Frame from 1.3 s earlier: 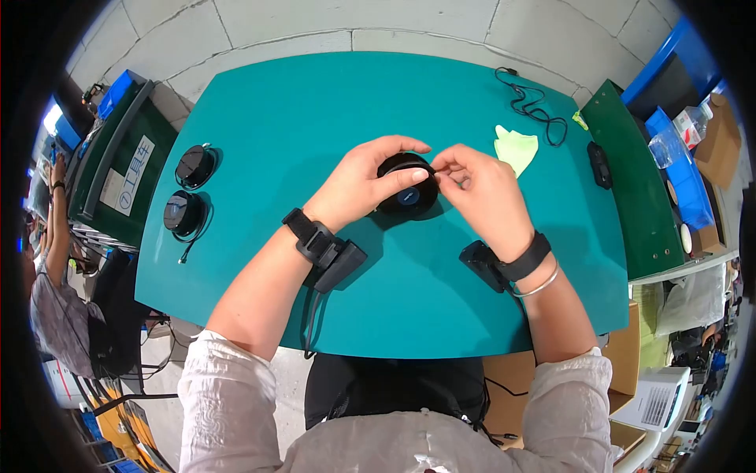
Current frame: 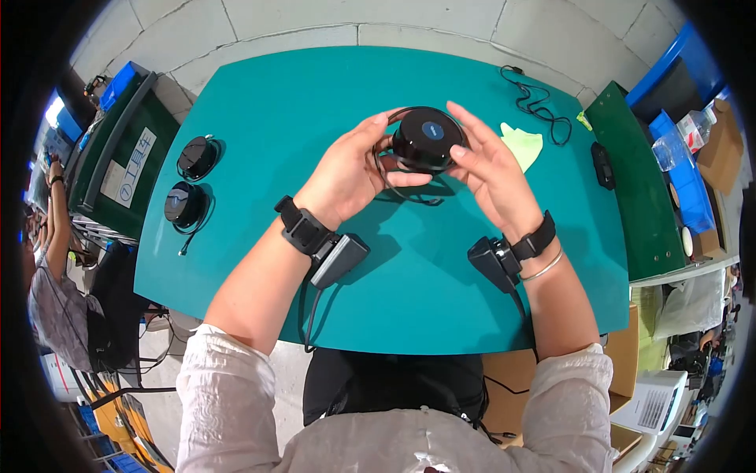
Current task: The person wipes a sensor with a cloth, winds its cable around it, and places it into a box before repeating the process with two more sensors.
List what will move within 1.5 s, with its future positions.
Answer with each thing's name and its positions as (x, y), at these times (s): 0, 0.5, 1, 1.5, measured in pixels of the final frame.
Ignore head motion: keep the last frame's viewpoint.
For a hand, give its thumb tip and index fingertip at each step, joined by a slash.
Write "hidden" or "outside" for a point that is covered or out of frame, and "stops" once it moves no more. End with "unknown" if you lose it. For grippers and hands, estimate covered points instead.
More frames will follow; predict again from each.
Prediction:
round black sensor with cable: (428, 140) (454, 128) (438, 131) (422, 139)
left hand: (379, 112)/(413, 116) (432, 160)/(439, 110) (402, 143)/(413, 126) (406, 140)/(414, 130)
right hand: (455, 148)/(447, 111) (488, 135)/(469, 104) (457, 141)/(457, 111) (442, 157)/(449, 111)

